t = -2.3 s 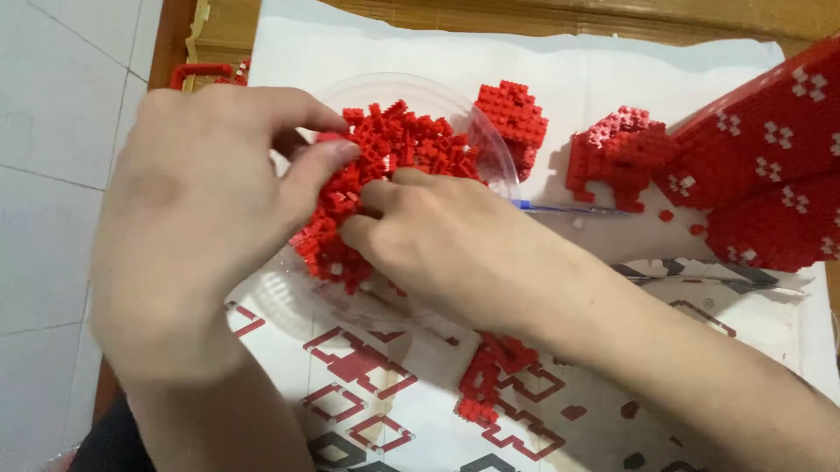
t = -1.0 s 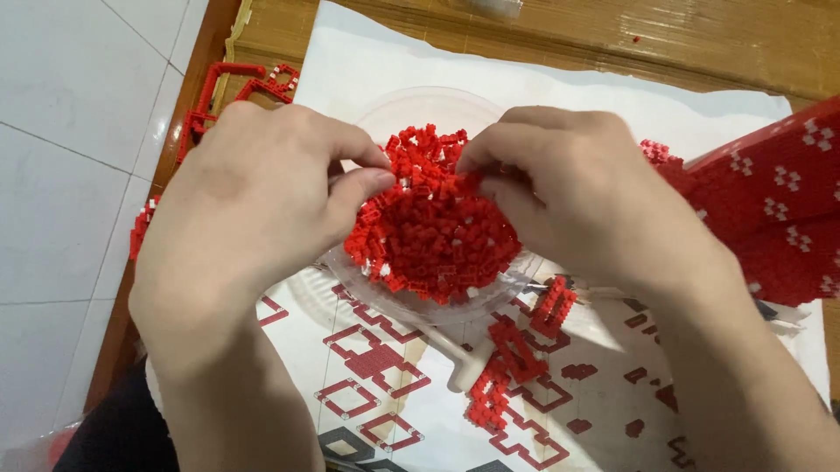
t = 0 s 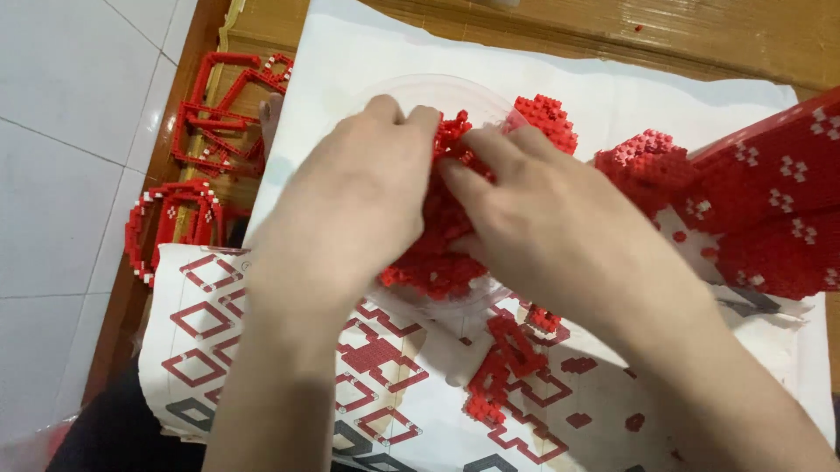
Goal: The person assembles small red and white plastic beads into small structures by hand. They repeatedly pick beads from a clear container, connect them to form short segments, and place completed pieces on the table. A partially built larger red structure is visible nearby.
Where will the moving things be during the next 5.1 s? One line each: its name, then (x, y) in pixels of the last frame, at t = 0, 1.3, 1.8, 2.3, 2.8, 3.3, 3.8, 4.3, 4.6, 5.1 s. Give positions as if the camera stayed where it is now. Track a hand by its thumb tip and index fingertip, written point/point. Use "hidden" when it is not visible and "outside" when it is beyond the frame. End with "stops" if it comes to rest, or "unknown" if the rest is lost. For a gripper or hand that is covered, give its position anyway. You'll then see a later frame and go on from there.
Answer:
short red brick segment: hidden hidden (570, 231) (700, 181) (705, 181) (694, 179) (682, 183) (675, 211) (648, 230) (626, 238)
left hand: (387, 180)/(416, 156) (398, 166)/(451, 169) (555, 250)/(572, 203) (461, 218)/(466, 211) (391, 212)/(403, 194) (381, 193)/(401, 166) (382, 181)/(391, 156) (405, 158)/(418, 152) (430, 256)/(488, 261) (475, 270)/(486, 287)
right hand: (474, 224)/(454, 167) (515, 206)/(468, 177) (590, 230)/(585, 223) (720, 182)/(709, 168) (693, 189)/(695, 159) (686, 187)/(683, 158) (677, 191)/(680, 156) (671, 223)/(678, 188) (644, 250)/(651, 206) (622, 264)/(630, 203)

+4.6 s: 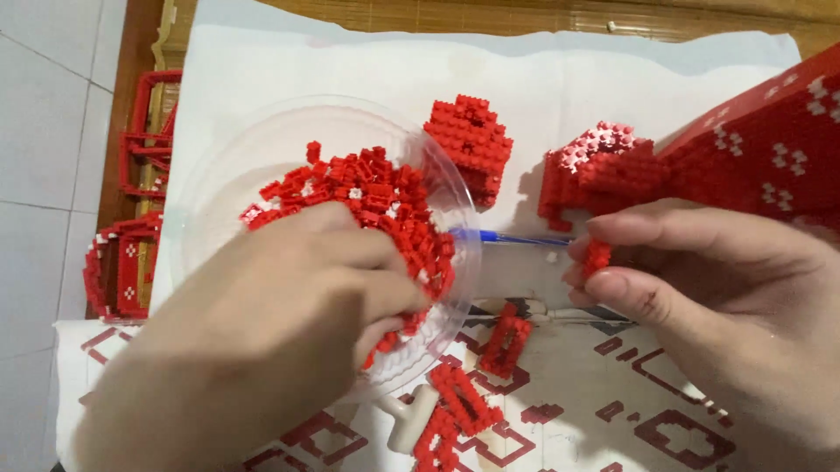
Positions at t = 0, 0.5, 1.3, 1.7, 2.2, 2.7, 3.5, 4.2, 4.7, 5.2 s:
short red brick segment: (596, 257) (567, 271) (571, 312) (575, 314) (609, 291) (605, 290) (610, 323) (616, 348) (629, 331) (622, 324)
tiny red brick: hidden hidden (562, 322) (563, 315) (595, 293) (588, 288) (586, 320) (594, 344) (604, 331) (599, 321)
left hand: (342, 311)/(417, 304) (395, 323)/(418, 335) (553, 349)/(554, 341) (554, 328)/(567, 321) (610, 316)/(632, 280) (591, 312)/(613, 277) (599, 331)/(611, 317) (589, 336)/(616, 329) (610, 340)/(636, 325) (612, 333)/(630, 321)
right hand: (592, 282)/(598, 226) (564, 305)/(571, 226) (583, 347)/(594, 315) (585, 339)/(592, 314) (620, 307)/(635, 271) (601, 314)/(653, 276) (591, 343)/(639, 302) (604, 367)/(646, 331) (613, 344)/(660, 311) (609, 337)/(656, 308)

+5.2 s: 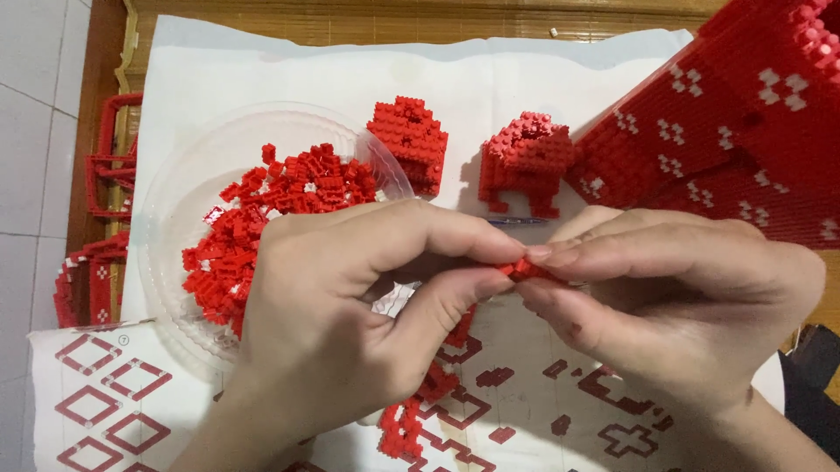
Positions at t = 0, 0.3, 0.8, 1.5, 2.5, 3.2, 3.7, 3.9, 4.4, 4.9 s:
short red brick segment: (525, 269) (516, 272) hidden hidden (539, 255) (544, 233) (507, 232) (503, 234) (498, 235) (496, 238)
left hand: (509, 271)/(516, 257) (503, 268)/(509, 257) (215, 269)/(243, 240) (319, 302)/(333, 267) unknown
right hand: (527, 288)/(557, 257) (537, 292)/(545, 265) (543, 193)/(525, 159) (590, 201)/(575, 164) (547, 275)/(541, 217) (557, 248)/(552, 197) (520, 241)/(514, 201) (514, 243)/(509, 204) (510, 246)/(504, 205) (505, 250)/(499, 207)

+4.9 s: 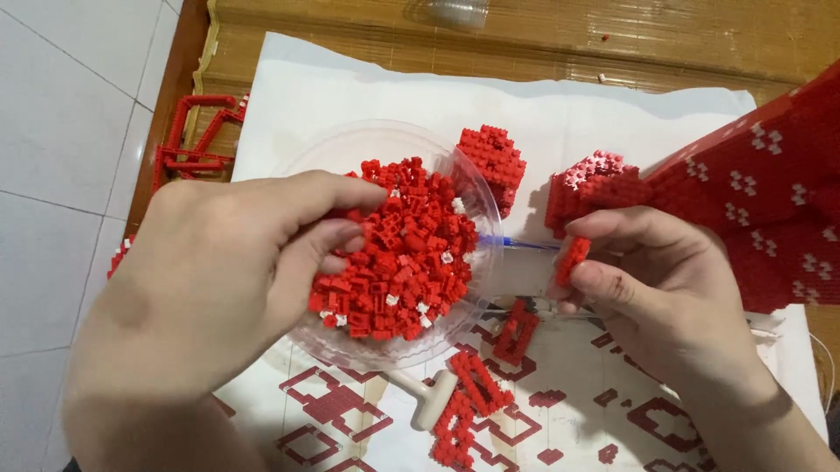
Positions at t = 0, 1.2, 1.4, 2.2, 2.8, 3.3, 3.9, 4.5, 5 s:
clear plastic bowl of red and white bricks: (377, 245) (378, 241) (390, 240) (398, 243) (397, 248) (394, 246) (389, 244) (408, 248) (394, 253)
short red brick segment: (571, 261) (488, 331) (501, 323) (549, 292) (500, 305) (525, 299) (547, 282) (542, 283) (538, 286)
left hand: (342, 232)/(377, 202) (377, 250)/(393, 255) (343, 227)/(365, 225) (403, 233)/(398, 261) (383, 291)/(429, 239) (384, 223)/(403, 208) (286, 238)/(358, 237) (376, 270)/(405, 231) (405, 206)/(427, 202)
right hand: (580, 272)/(575, 232) (487, 345)/(478, 325) (482, 356)/(468, 338) (545, 312)/(553, 274) (501, 318)/(493, 289) (529, 314)/(524, 279) (555, 292)/(548, 260) (548, 294)/(544, 258) (545, 298)/(538, 263)

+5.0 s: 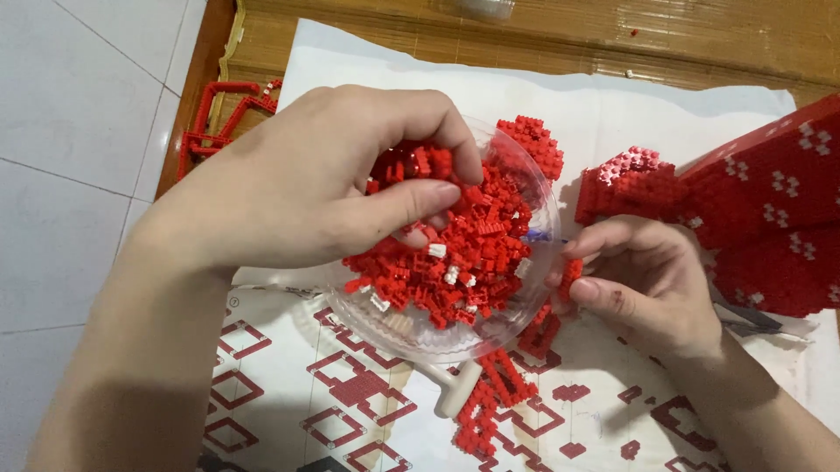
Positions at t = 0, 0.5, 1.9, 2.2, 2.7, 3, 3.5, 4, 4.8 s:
short red brick segment: (570, 278) (570, 276) (547, 283) (548, 286) (547, 285) (598, 276) (664, 232) (661, 223) (673, 263)
small oblong red brick: hidden hidden hidden hidden hidden (544, 331) (697, 273) (680, 280) (658, 289)
left hand: (447, 193)/(468, 190) (422, 181)/(477, 165) (468, 283)/(503, 278) (394, 291)/(444, 219) (404, 259)/(423, 254) (543, 330)/(559, 308) (704, 288)/(704, 254) (613, 248)/(638, 242) (631, 265)/(641, 253)
right hand: (577, 290)/(570, 255) (576, 290)/(571, 257) (548, 299)/(547, 263) (548, 303)/(547, 270) (550, 300)/(551, 268) (604, 298)/(613, 249) (671, 247)/(661, 207) (666, 234)/(656, 198) (683, 275)/(659, 231)

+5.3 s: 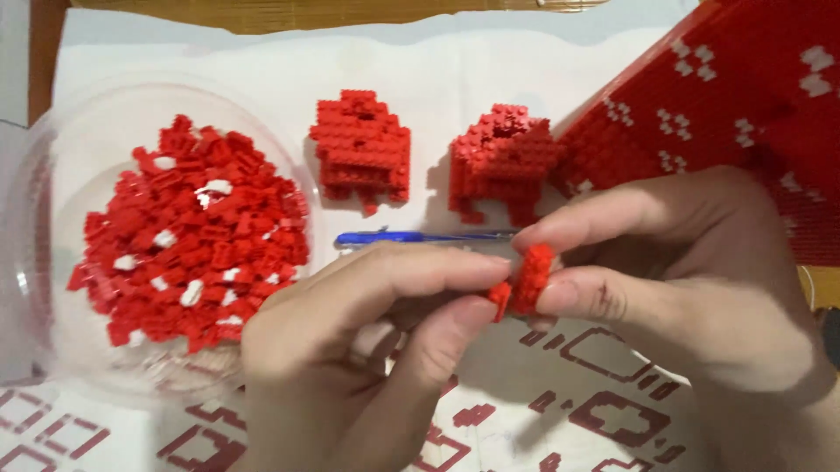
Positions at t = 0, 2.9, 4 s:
short red brick segment: (532, 278) (530, 190) (484, 283)
left hand: (482, 300)/(499, 267) (192, 285)/(231, 232) (176, 242)/(228, 208)
right hand: (541, 299)/(532, 242) (526, 200)/(516, 152) (483, 328)/(478, 231)

